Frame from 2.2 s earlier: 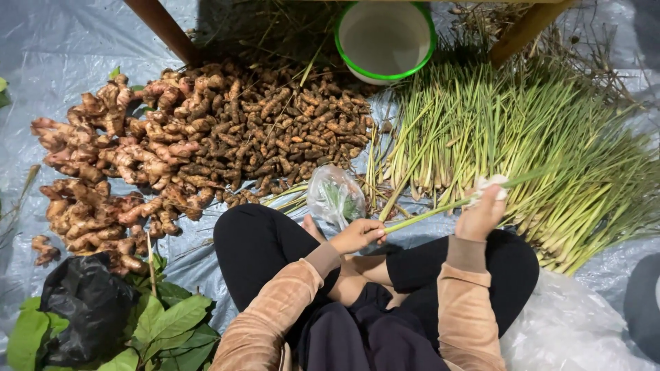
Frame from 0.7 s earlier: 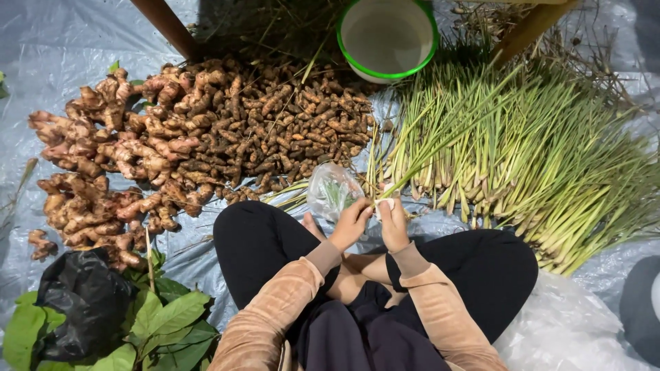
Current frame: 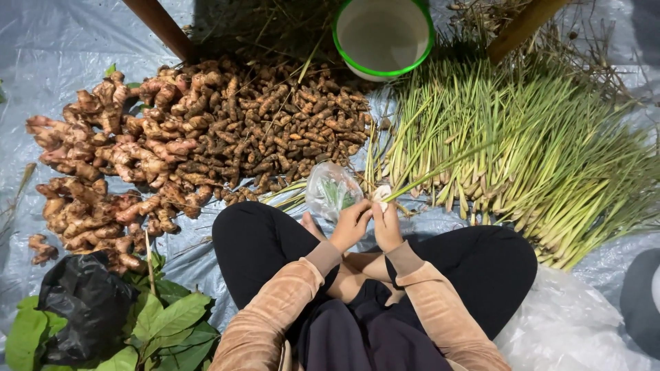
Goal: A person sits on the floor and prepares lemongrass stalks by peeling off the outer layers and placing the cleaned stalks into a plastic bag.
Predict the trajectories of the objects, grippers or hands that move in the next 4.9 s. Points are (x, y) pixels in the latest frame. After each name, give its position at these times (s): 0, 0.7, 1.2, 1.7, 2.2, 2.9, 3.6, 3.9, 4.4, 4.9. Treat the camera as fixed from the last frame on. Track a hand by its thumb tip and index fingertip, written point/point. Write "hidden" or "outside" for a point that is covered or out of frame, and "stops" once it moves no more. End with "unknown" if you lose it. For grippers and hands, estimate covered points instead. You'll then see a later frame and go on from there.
lemongrass stalk: (443, 168) (445, 183) (443, 185) (483, 201) (488, 213) (433, 130) (441, 140) (448, 136) (463, 135) (456, 126)
white wiping cloth: (383, 196) (430, 187) (425, 189) (508, 192) (585, 215) (384, 195) (379, 195) (383, 194) (397, 193) (377, 196)
left hand: (370, 207)/(377, 213) (373, 215)/(378, 219) (374, 216)/(377, 222) (377, 226)/(380, 230) (371, 222)/(375, 225) (363, 209)/(371, 208) (365, 210)/(373, 212) (368, 211)/(376, 214) (372, 214)/(375, 223) (366, 214)/(367, 223)
right hand: (377, 206)/(384, 187) (425, 189)/(426, 181) (426, 189)/(419, 185) (519, 189)/(515, 182) (599, 215)/(585, 207) (384, 197)/(387, 189) (379, 200)/(373, 187) (382, 205)/(384, 189) (414, 195)/(398, 180) (375, 202)/(371, 206)

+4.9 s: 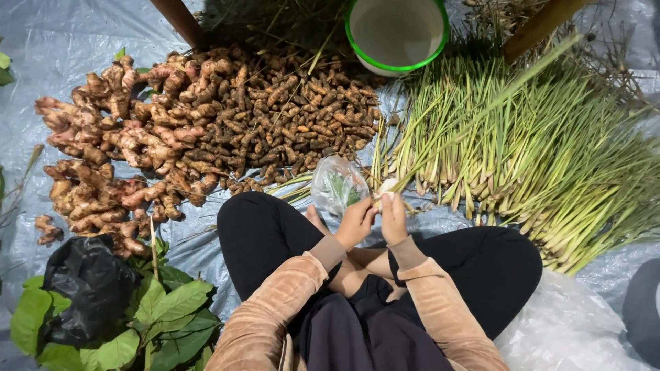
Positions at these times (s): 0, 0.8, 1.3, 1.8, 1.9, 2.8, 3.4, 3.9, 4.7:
lemongrass stalk: (472, 122) (475, 118) (478, 115) (462, 129) (467, 139) outside outside hidden hidden
white wiping cloth: (387, 190) (383, 192) (385, 194) (386, 196) (389, 190) (379, 186) (379, 188) (427, 175) (449, 178)
lemongrass stalk: (424, 149) (424, 149) (424, 149) (424, 149) (424, 149) (424, 149) (424, 149) (424, 149) (431, 125)
left hand: (375, 207)/(375, 216) (376, 207)/(375, 209) (373, 203)/(373, 202) (368, 203)/(369, 197) (363, 200)/(365, 194) outside outside (240, 9)/(250, 5) (388, 194)/(386, 184)
right hand: (384, 195)/(380, 199) (381, 196)/(377, 207) (385, 197)/(379, 200) (381, 195)/(378, 196) (385, 194)/(383, 192) (381, 189)/(378, 189) (381, 188)/(377, 192) (441, 178)/(436, 169) (470, 173)/(456, 175)

